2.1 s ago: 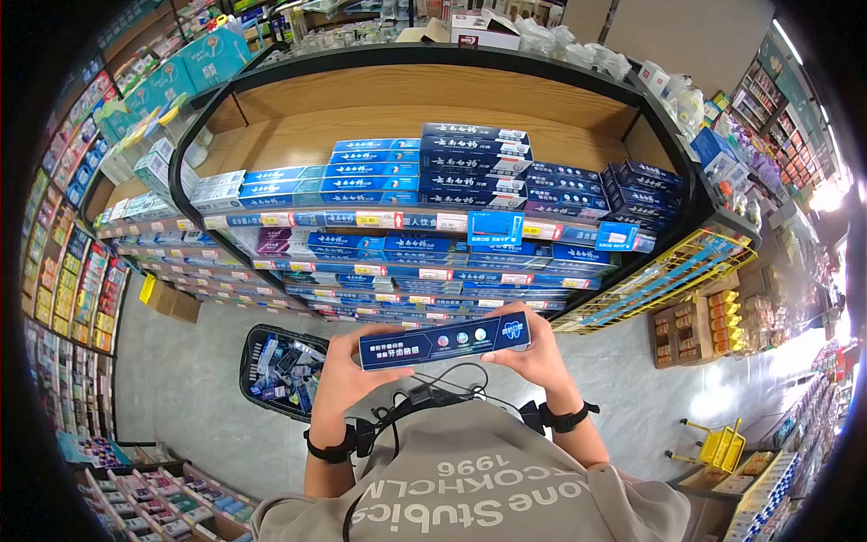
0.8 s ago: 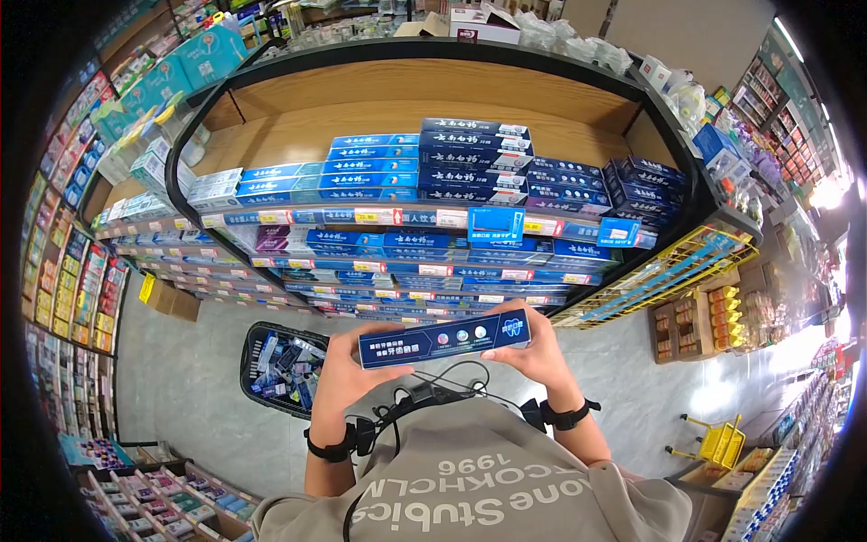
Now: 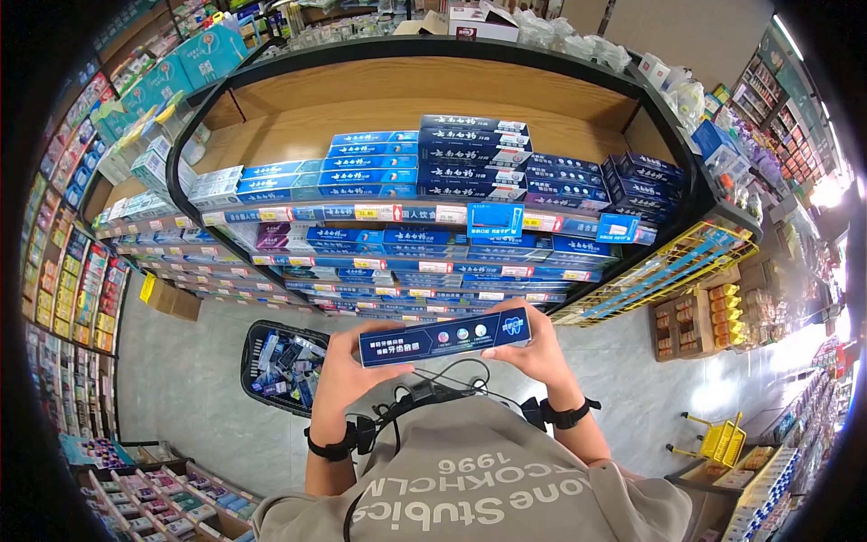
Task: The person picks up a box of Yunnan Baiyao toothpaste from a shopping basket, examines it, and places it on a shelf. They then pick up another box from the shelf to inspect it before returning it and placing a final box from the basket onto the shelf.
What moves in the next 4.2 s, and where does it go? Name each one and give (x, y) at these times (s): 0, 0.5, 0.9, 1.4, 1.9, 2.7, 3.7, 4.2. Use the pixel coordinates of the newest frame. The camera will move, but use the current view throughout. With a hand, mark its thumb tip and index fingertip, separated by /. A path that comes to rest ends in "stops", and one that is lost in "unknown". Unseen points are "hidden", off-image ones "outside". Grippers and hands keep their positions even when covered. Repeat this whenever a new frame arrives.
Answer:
navy Yunnan Baiyao toothpaste box: (444, 337) (457, 332) (496, 311) (506, 253) (480, 172) stops
left hand: (410, 369)/(399, 330) (423, 365)/(405, 294) (467, 339)/(439, 258) (467, 258)/(438, 213) (441, 183)/(414, 151) (437, 182)/(409, 114) (444, 186)/(435, 120) (445, 187)/(436, 123)

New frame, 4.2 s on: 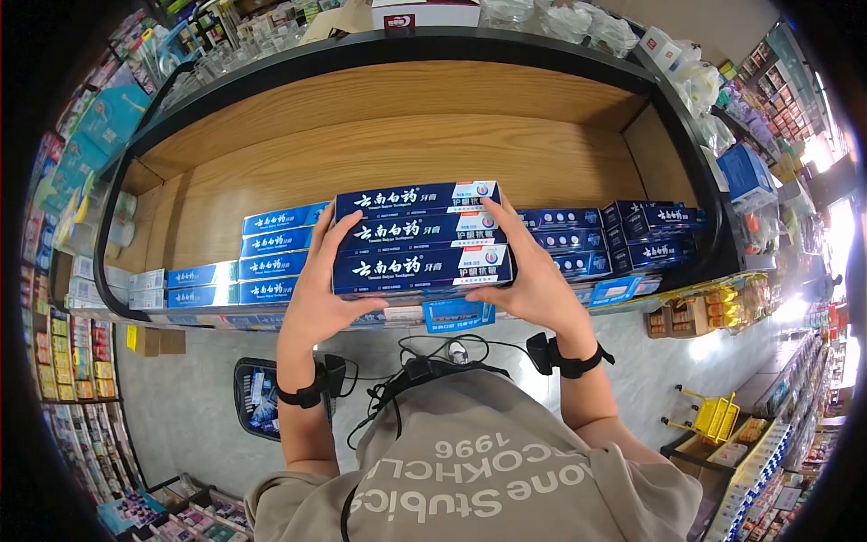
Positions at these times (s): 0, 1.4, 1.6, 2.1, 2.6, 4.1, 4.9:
navy Yunnan Baiyao toothpaste box: hidden hidden hidden hidden hidden (269, 405) (247, 415)
left hand: (386, 307)/(357, 213) (381, 318)/(318, 214) (367, 340)/(302, 260) (232, 434)/(227, 410) (192, 529)/(191, 520) outside outside
right hand: (476, 296)/(488, 196) (503, 309)/(518, 229) (513, 308)/(527, 247) (530, 328)/(520, 300) (275, 413)/(277, 409) (271, 403)/(263, 403) (239, 399)/(242, 392)

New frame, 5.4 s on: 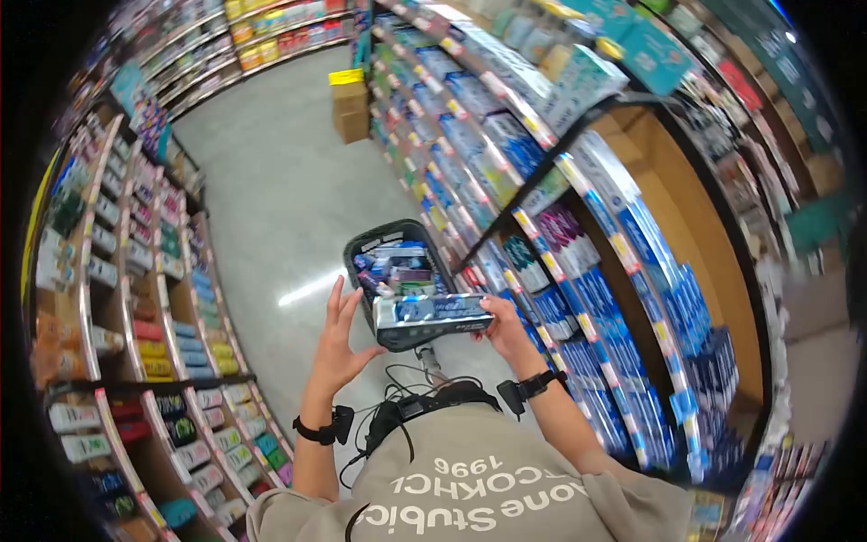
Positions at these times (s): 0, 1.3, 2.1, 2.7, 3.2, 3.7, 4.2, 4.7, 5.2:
navy Yunnan Baiyao toothpaste box: (432, 313) (648, 469) (670, 484) (681, 437) (682, 432) (675, 448) (687, 430) (680, 385) (687, 375)
left hand: (377, 335)/(364, 297) (598, 482)/(609, 459) (668, 478)/(676, 447) (673, 432)/(681, 400) (678, 427)/(684, 397) (675, 437)/(681, 416) (688, 414)/(694, 393) (679, 368)/(686, 348) (684, 361)/(690, 343)
right hand: (485, 300)/(472, 303) (632, 496)/(660, 459) (675, 504)/(684, 485) (693, 461)/(694, 439) (691, 458)/(694, 436) (676, 472)/(683, 452) (691, 459)/(697, 444) (745, 399)/(754, 389) (720, 398)/(746, 354)

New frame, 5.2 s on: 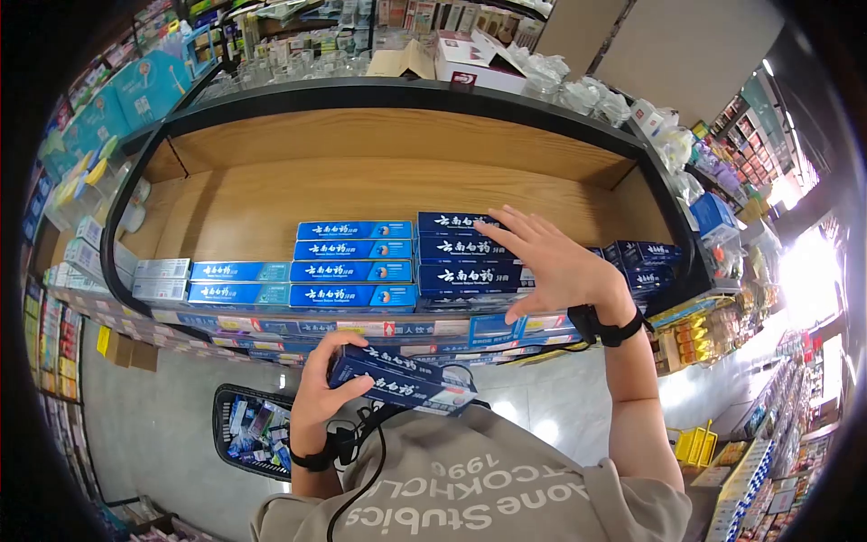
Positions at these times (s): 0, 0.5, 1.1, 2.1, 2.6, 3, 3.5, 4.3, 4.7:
navy Yunnan Baiyao toothpaste box: (482, 278) (476, 276) (467, 255) stops
navy Yunnan Baiyao toothpaste box: (402, 381) (396, 374) (383, 375) (374, 378) (370, 376) (367, 375) (364, 372) (363, 358) (361, 359)
navy Yunnan Baiyao toothpaste box: (480, 248) (474, 244) (465, 228) stops
navy Yunnan Baiyao toothpaste box: (474, 224) (471, 221) (464, 205) (461, 203) (457, 204) (455, 215) (450, 214) stops
left hand: (371, 382)/(360, 345) (378, 377)/(369, 338) (368, 378)/(358, 339) (364, 383)/(353, 348) (359, 383)/(347, 348) (361, 381)/(350, 348) (362, 376)/(353, 343) (360, 365)/(355, 335) (359, 366)/(351, 335)
right hand: (513, 314)/(483, 223) (500, 293)/(460, 218) (498, 276)/(456, 201) (476, 215)/(455, 194) (473, 213)/(451, 194) (474, 222)/(456, 206) (471, 217)/(456, 208) (470, 223)/(459, 215) (467, 217)/(456, 201)

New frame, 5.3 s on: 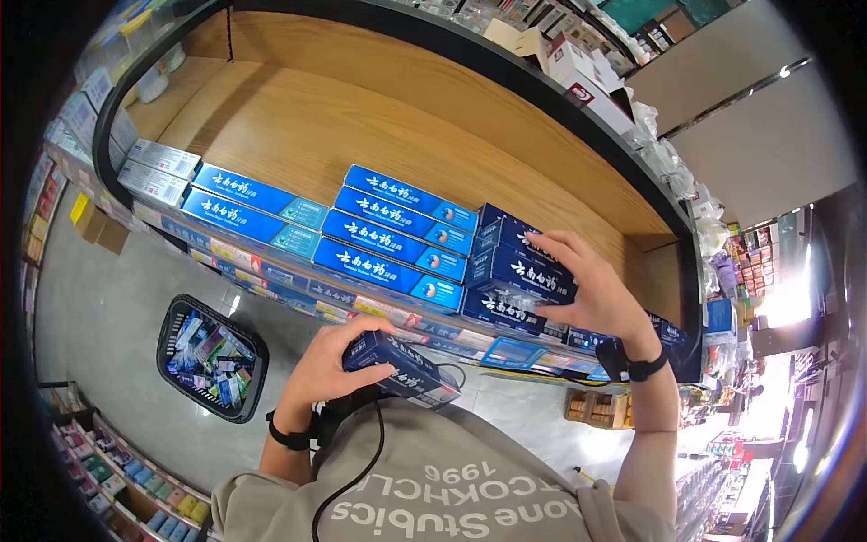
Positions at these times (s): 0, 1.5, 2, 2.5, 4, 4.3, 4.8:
navy Yunnan Baiyao toothpaste box: (534, 278) (547, 251) stops
navy Yunnan Baiyao toothpaste box: (401, 370) (436, 366) (508, 358) (510, 357) (543, 286) stops
navy Yunnan Baiyao toothpaste box: (539, 249) (557, 229) stops
left hand: (390, 373)/(390, 333) (404, 367)/(389, 320) (491, 347)/(476, 302) (499, 350)/(482, 307) (515, 299)/(528, 251) (508, 296)/(511, 236) (509, 300)/(508, 257)
right hand: (545, 311)/(534, 237) (582, 397)/(580, 338) (562, 377)/(562, 348) (562, 369)/(563, 342) (578, 323)/(607, 309) (579, 326)/(605, 315) (579, 319)/(601, 306)

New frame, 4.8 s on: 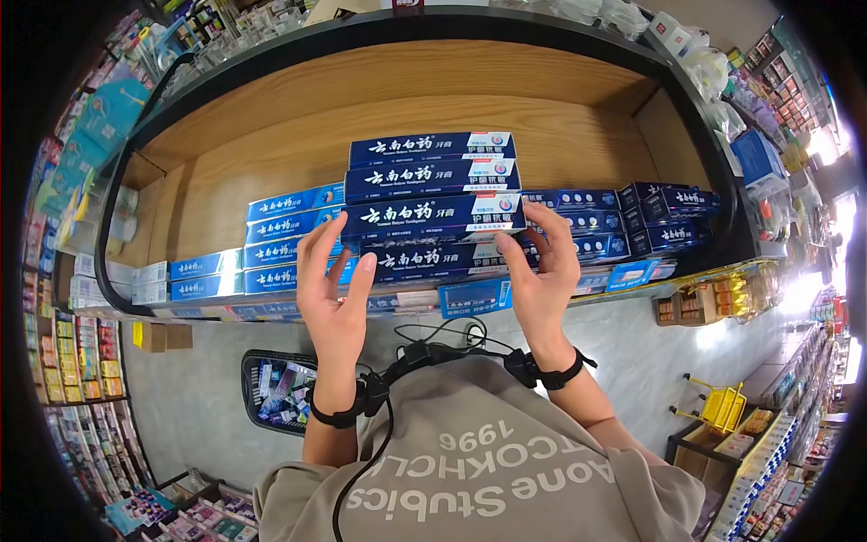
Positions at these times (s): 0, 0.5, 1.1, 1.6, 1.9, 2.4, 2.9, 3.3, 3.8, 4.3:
purple Yunnan Baiyao toothpaste box: hidden hidden hidden hidden (282, 417) (282, 417) (282, 417) (282, 417) (272, 423) (254, 469)
left hand: (370, 258)/(343, 217) (373, 253)/(359, 230) (285, 304)/(257, 275) (267, 518)/(265, 505) outside outside outside (227, 530)/(245, 536) (232, 526)/(240, 527) outside/(245, 540)
right hand: (501, 236)/(525, 208) (504, 233)/(526, 206) (532, 315)/(526, 309) (302, 399)/(293, 410) (251, 443)/(247, 446) (259, 430)/(258, 425) (292, 401)/(290, 397) (288, 422)/(281, 408) (270, 418)/(279, 421) (261, 466)/(269, 472)

